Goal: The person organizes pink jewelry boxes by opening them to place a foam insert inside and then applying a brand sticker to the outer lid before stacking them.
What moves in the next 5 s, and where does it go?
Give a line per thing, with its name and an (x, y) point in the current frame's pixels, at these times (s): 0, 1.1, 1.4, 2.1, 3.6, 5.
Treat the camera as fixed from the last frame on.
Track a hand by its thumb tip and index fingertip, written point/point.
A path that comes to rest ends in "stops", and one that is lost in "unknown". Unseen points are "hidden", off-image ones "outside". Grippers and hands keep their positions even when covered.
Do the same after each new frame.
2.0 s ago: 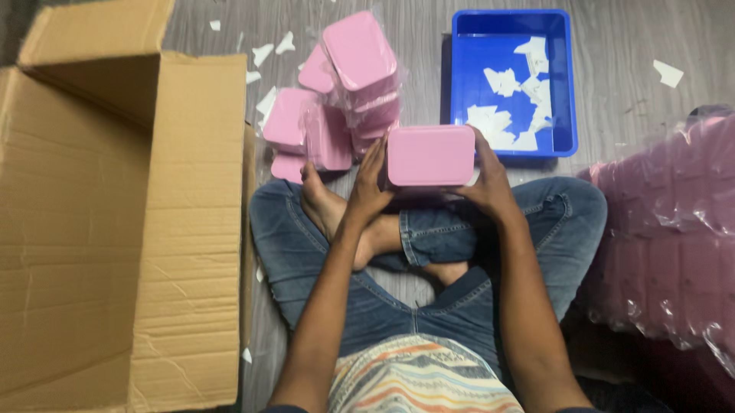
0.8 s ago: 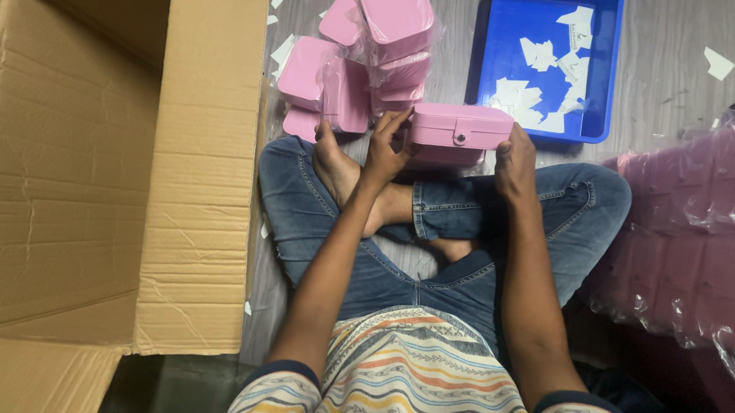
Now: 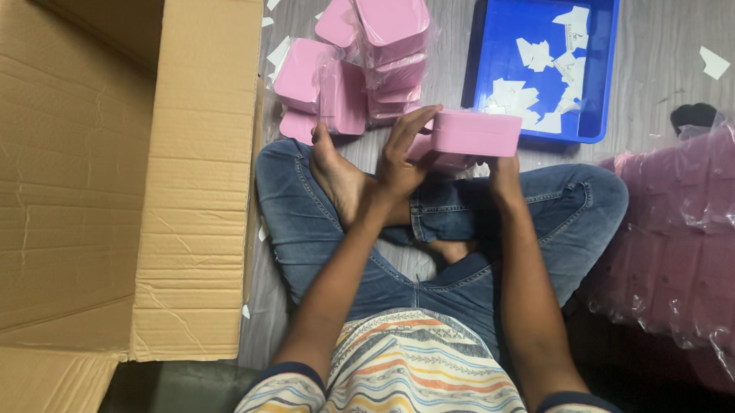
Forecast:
pink jewelry box: (475, 133) (468, 128) (452, 155) (467, 120) (449, 123) (441, 130)
left hand: (447, 150)/(435, 110) (457, 142)/(472, 111) (465, 153)/(483, 130) (437, 180)/(417, 121) (426, 142)/(431, 101) (418, 166)/(411, 118)
right hand: (499, 134)/(477, 139) (498, 131)/(502, 116) (457, 164)/(479, 110) (481, 136)/(507, 108) (466, 149)/(480, 107) (447, 163)/(471, 115)

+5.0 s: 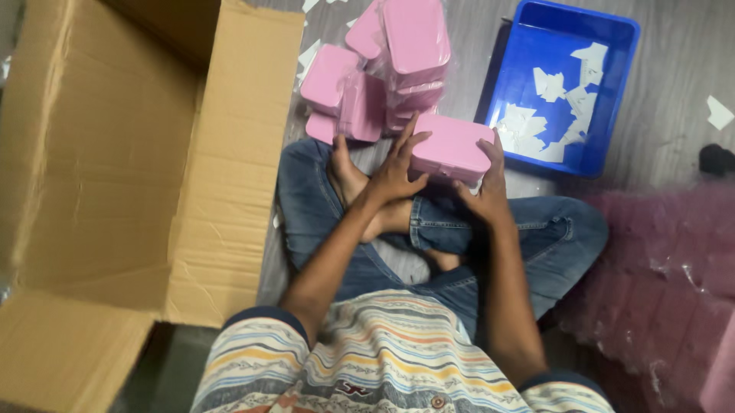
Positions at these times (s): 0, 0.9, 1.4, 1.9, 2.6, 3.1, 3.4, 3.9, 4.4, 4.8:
pink jewelry box: (452, 149) (446, 138) (447, 138) (438, 153) stops
left hand: (427, 178)/(428, 134) (418, 151)/(401, 119) (377, 147)/(384, 133) (390, 147)/(395, 145) (419, 179)/(400, 116) stops
right hand: (453, 180)/(482, 141) (478, 163)/(497, 142) (486, 146)/(467, 151) (471, 158)/(448, 158) (435, 184)/(462, 145) (423, 183)/(443, 155) (427, 180)/(440, 161) (427, 181)/(441, 164) (428, 174)/(440, 168) (437, 181)/(443, 168)

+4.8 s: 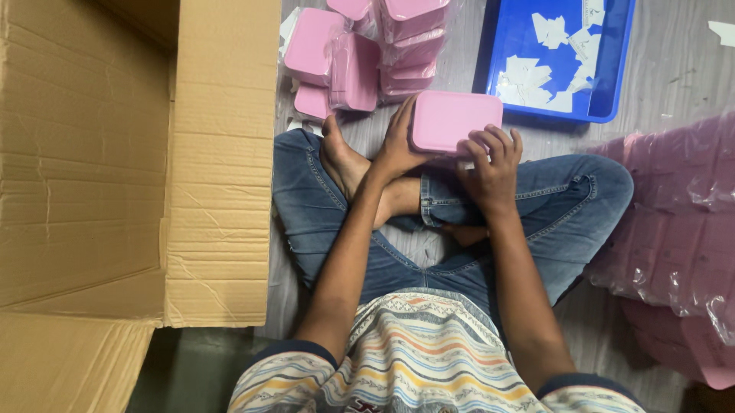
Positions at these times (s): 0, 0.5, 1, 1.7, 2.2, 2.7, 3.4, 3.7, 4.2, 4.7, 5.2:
cream divider insert: hidden hidden hidden hidden hidden (537, 97) (519, 107) (503, 112) (475, 122) (468, 128) (465, 131)
right hand: (459, 157)/(466, 143) (457, 159)/(458, 156) (460, 157)/(460, 156) (522, 44)/(513, 52) (462, 138)/(472, 130) (508, 112)/(527, 105) (485, 121)/(513, 110) (460, 137)/(478, 120) (465, 145)/(476, 126) (455, 152)/(468, 133) (454, 150)/(466, 134)

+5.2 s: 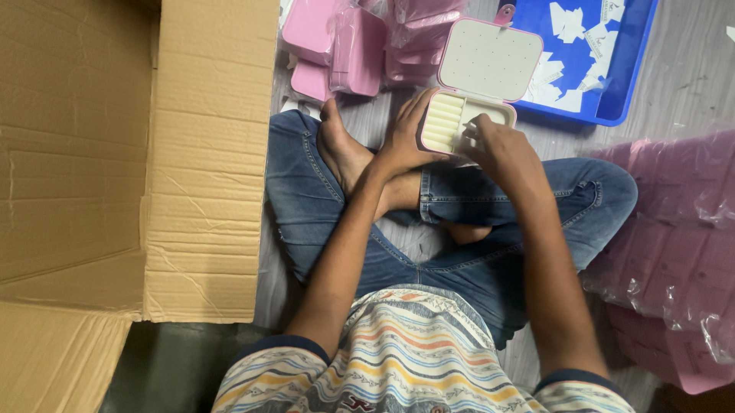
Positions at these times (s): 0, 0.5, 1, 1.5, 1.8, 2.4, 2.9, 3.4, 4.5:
right hand: (465, 147)/(479, 131) (474, 140)/(486, 137) (475, 145)/(477, 139) (478, 150)/(480, 141) (481, 147)/(492, 140) (488, 148)/(490, 141) (489, 152)/(486, 145) (490, 131)/(486, 120) (483, 126)/(478, 121)

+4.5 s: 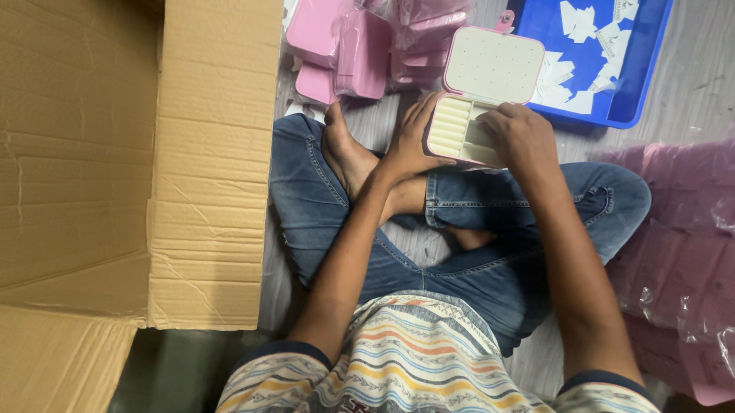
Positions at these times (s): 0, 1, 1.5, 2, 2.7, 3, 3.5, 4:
left hand: (455, 166)/(441, 93) (452, 164)/(436, 95) (455, 161)/(431, 95) (451, 162)/(433, 94) (457, 167)/(433, 94) (456, 169)/(431, 96) (420, 130)/(417, 89) (426, 126)/(422, 96)
right hand: (489, 128)/(484, 123) (542, 93)/(518, 77) (487, 154)/(508, 104) (459, 172)/(493, 110) (460, 169)/(502, 103) (460, 170)/(492, 110) (556, 79)/(580, 51) (544, 89)/(549, 72)

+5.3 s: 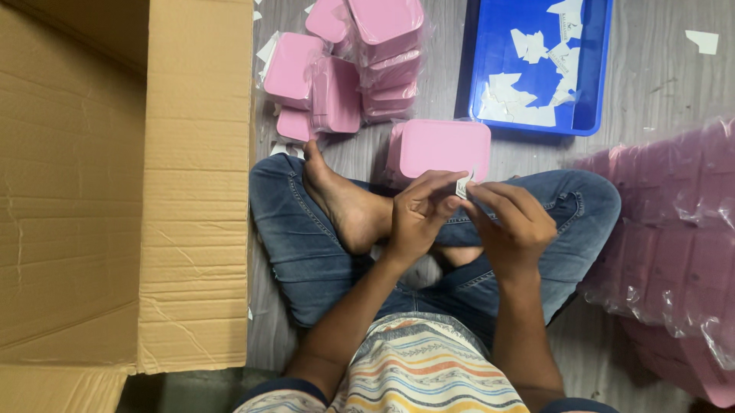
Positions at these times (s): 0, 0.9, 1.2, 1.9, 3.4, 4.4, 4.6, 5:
clear brand logo sticker: (464, 186) (464, 201) (472, 205) (475, 204) (472, 200) (442, 202) (450, 184) (446, 167)
white sticker backing paper: (464, 186) (457, 199) (462, 201) (459, 193) (449, 201) (206, 83) stops
left hand: (455, 201)/(462, 174) (457, 216)/(469, 194) (466, 221)/(472, 197) (471, 236)/(477, 209) (457, 215)/(460, 208) (446, 212)/(436, 170) (422, 193)/(415, 162) (426, 171)/(426, 165)
right hand: (462, 197)/(476, 184) (459, 215)/(468, 207) (474, 214)/(477, 210) (482, 221)/(480, 220) (471, 215)/(475, 213) (445, 216)/(453, 200) (459, 188)/(478, 174) (467, 174)/(471, 176)

